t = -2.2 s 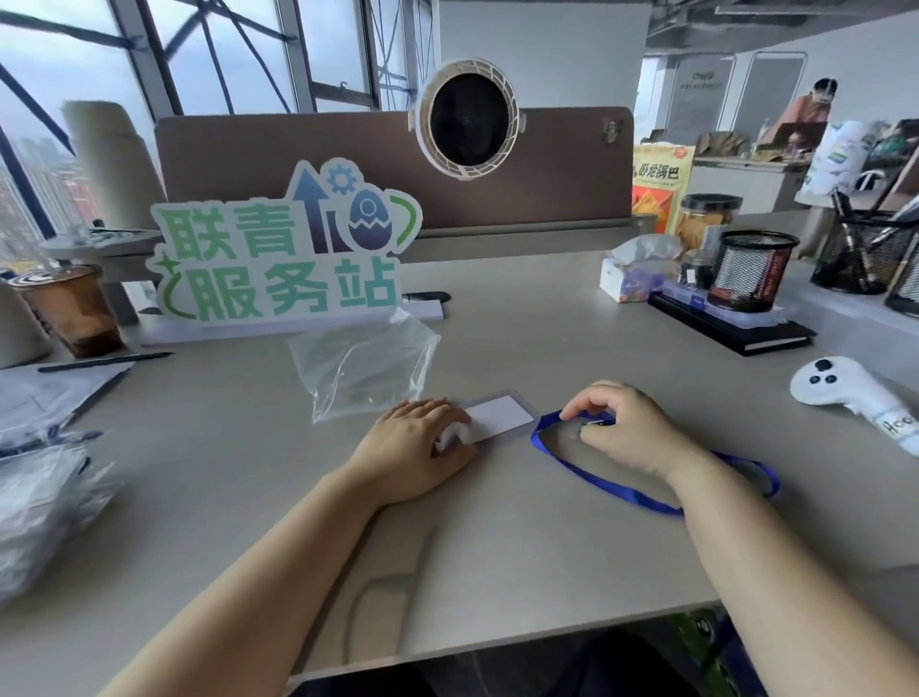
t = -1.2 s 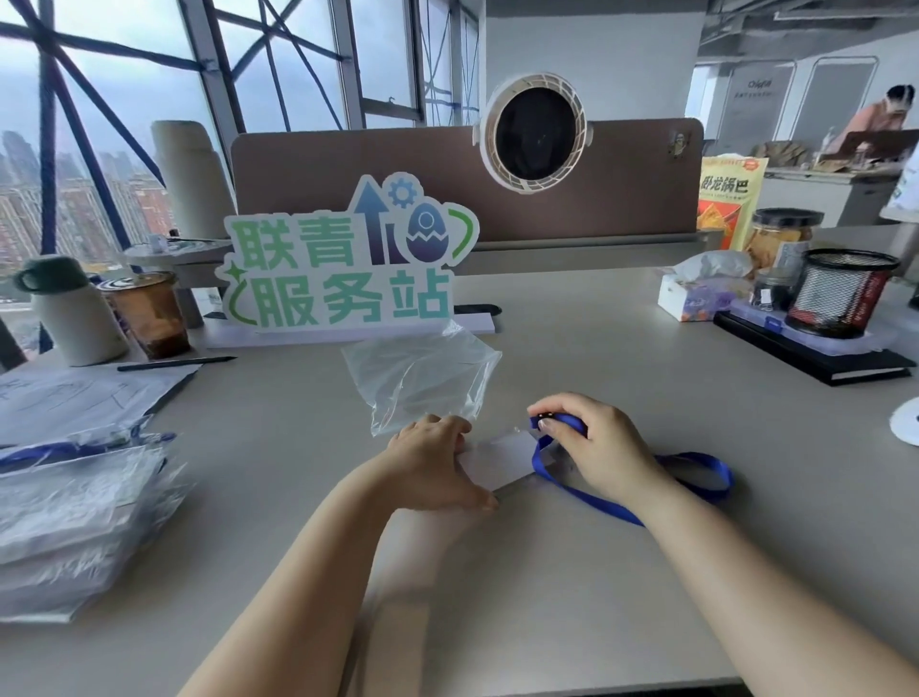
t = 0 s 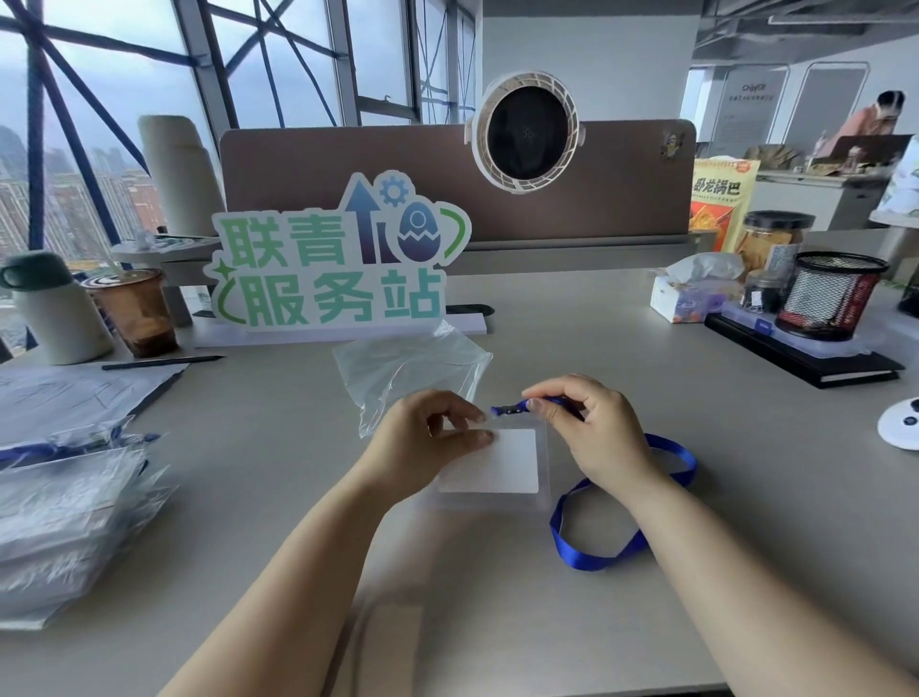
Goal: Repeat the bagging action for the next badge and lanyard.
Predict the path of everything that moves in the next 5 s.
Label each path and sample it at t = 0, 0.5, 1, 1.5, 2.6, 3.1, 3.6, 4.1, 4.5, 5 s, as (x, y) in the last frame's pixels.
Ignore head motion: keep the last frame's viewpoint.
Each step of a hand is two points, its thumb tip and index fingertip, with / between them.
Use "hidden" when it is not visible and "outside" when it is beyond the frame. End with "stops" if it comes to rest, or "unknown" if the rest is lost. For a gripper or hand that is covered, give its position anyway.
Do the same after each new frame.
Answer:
clear badge holder with white card: (488, 463) (492, 461) (495, 461) (484, 468) (455, 418) (481, 450) (479, 411) (457, 417) (494, 464) (509, 447)
blue lanyard: (610, 503) (603, 502) (602, 501) (602, 500) (583, 531) (553, 497) (562, 454) (484, 430) (518, 455) (517, 446)
left hand: (491, 433)/(486, 420) (479, 401)/(492, 411) (480, 429)/(488, 427) (467, 426)/(478, 419) (415, 377)/(428, 374) (457, 394)/(471, 392) (435, 380)/(452, 378) (419, 380)/(434, 373) (472, 408)/(491, 413) (413, 388)/(402, 356)
right hand: (532, 402)/(524, 395) (535, 392)/(528, 386) (535, 393)/(530, 383) (547, 379)/(543, 372) (506, 445)/(504, 460) (499, 432)/(508, 423) (533, 395)/(516, 398) (506, 449)/(505, 450) (510, 420)/(519, 399) (520, 405)/(520, 405)

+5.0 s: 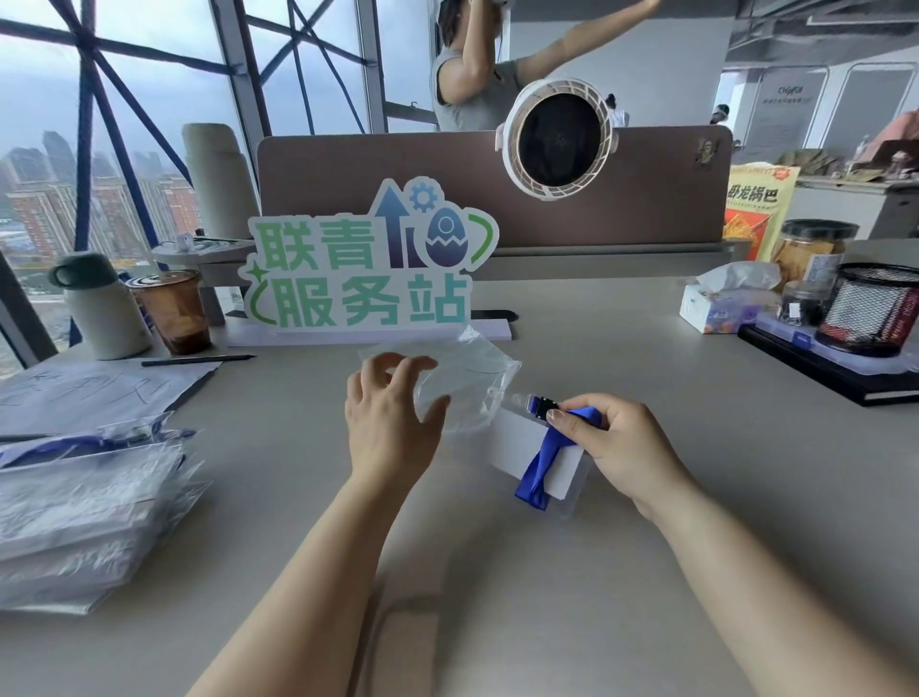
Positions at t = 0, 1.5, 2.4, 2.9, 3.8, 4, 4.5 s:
clear badge holder with white card: (536, 456) (515, 420) (517, 412) (505, 380) (506, 403) (504, 383) (508, 382)
blue lanyard: (544, 456) (505, 448) (512, 420) (488, 386) (473, 411) (476, 387) (493, 396)
clear zip bag: (452, 377) (505, 384) (513, 383) (515, 365) (524, 288) (524, 266) (556, 395)
left hand: (440, 393)/(430, 361) (485, 427)/(510, 373) (473, 427)/(496, 417) (434, 355)/(436, 360) (401, 121)/(415, 126) (404, 130)/(418, 139) (435, 392)/(429, 385)
right hand: (548, 414)/(548, 414) (511, 470)/(540, 441) (571, 436)/(553, 429) (598, 373)/(597, 377) (646, 119)/(646, 121) (628, 138)/(629, 137) (637, 391)/(646, 372)

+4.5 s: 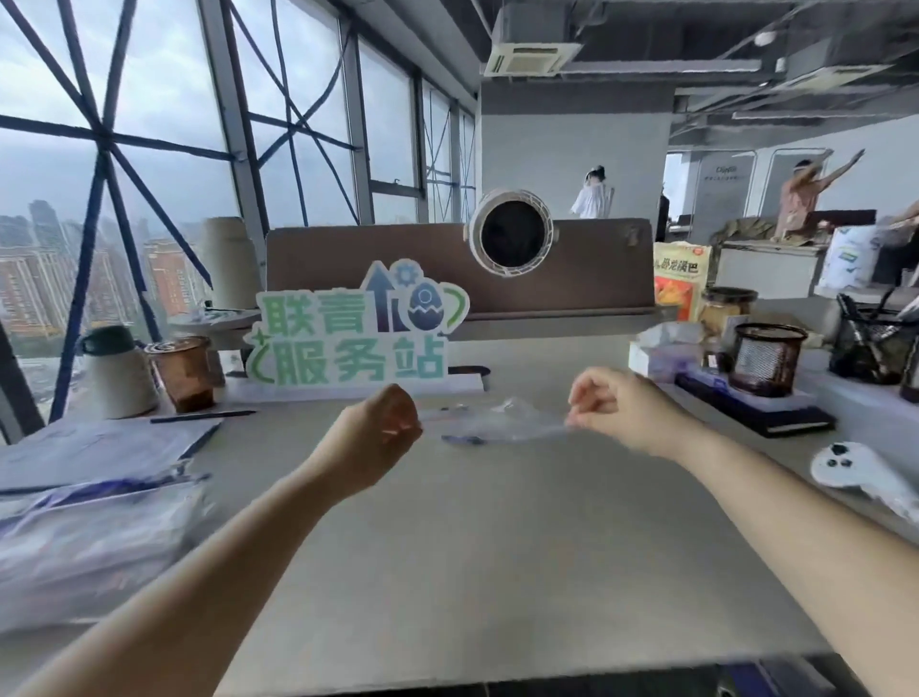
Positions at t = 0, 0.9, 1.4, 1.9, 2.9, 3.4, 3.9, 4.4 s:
clear zip bag: (495, 424) (491, 485) (499, 494) (503, 515) (492, 476) (497, 498) stops
left hand: (417, 433)/(412, 426) (470, 501)/(466, 461) (477, 427)/(472, 398) (477, 434)/(475, 413) (482, 515)/(495, 487) (506, 580)/(508, 529) (508, 585)/(517, 541) (510, 587)/(512, 532)
right hand: (571, 427)/(575, 412) (516, 498)/(522, 459) (496, 427)/(504, 398) (492, 434)/(497, 411) (524, 506)/(513, 472) (542, 555)/(520, 520) (541, 580)/(512, 540) (539, 571)/(520, 532)

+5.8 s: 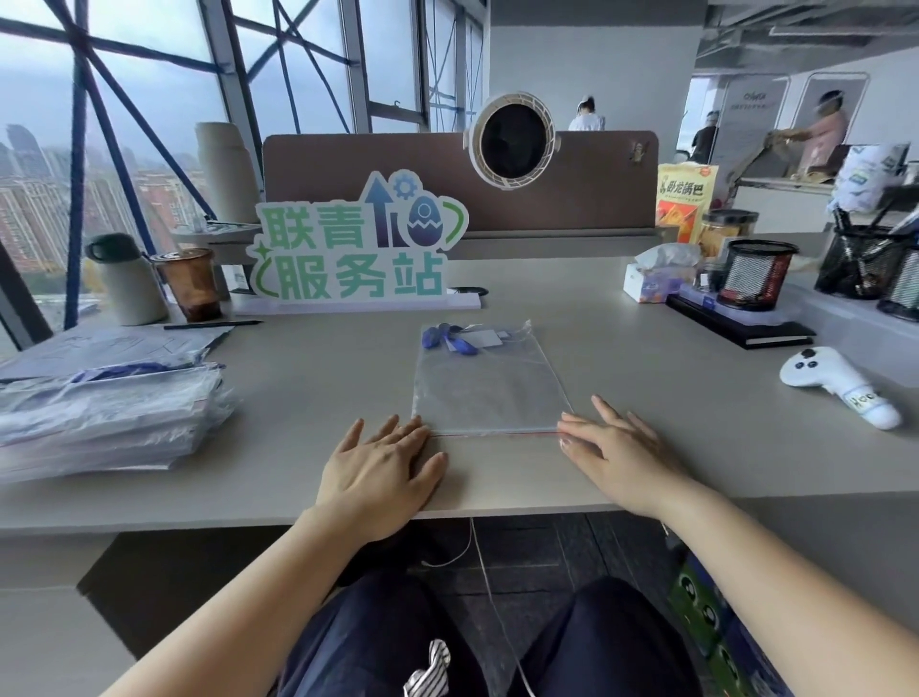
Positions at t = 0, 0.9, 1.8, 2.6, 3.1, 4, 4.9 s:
clear badge holder with white card: (481, 339) (481, 339) (481, 339) (496, 375) (496, 377) (404, 318) (113, 417)
blue lanyard: (451, 339) (451, 339) (451, 339) (464, 377) (463, 375) (365, 321) (84, 421)
clear zip bag: (485, 382) (488, 364) (482, 355) (502, 372) (499, 375) (409, 297) (107, 397)
stack of bagged badges: (112, 420) (112, 420) (112, 420) (112, 420) (112, 420) (112, 420) (121, 453)
left hand: (441, 450)/(430, 414) (426, 365)/(432, 364) (448, 389)/(435, 360) (447, 346)/(430, 344) (442, 354)/(435, 356) (326, 285)/(330, 284) (29, 401)/outside
right hand: (563, 434)/(551, 414) (551, 354)/(552, 359) (545, 374)/(536, 375) (548, 344)/(554, 354) (541, 365)/(549, 361) (470, 278)/(472, 269) (186, 368)/(212, 359)

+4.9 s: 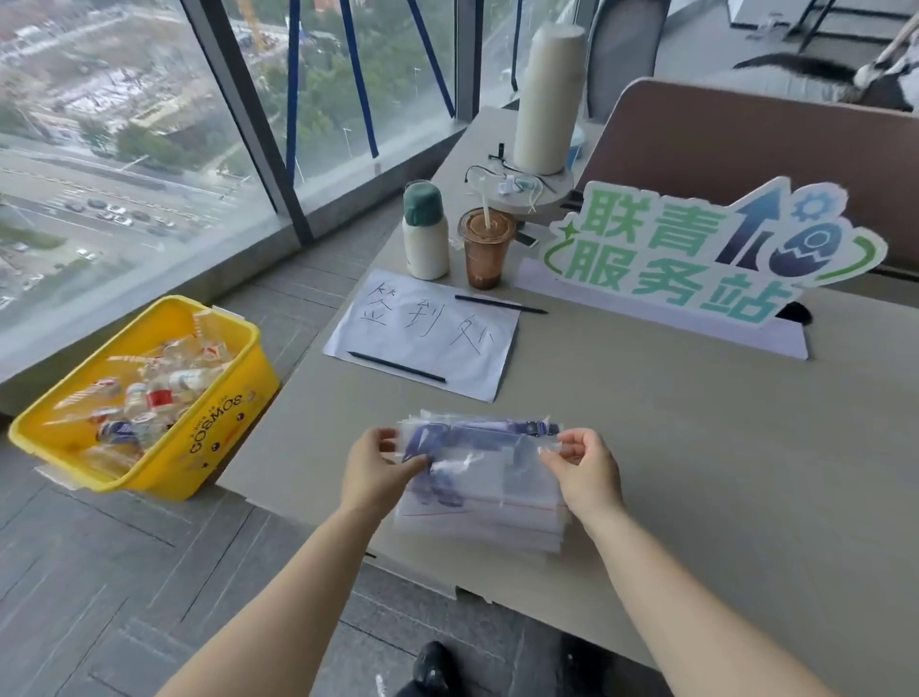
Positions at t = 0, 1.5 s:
clear badge holder with white card: (477, 470) (432, 310)
blue lanyard: (442, 447) (401, 294)
clear zip bag: (481, 464) (436, 312)
stack of bagged badges: (478, 496) (434, 345)
left hand: (430, 459)/(396, 437) (407, 296)/(390, 297)
right hand: (542, 450)/(561, 441) (475, 308)/(493, 317)

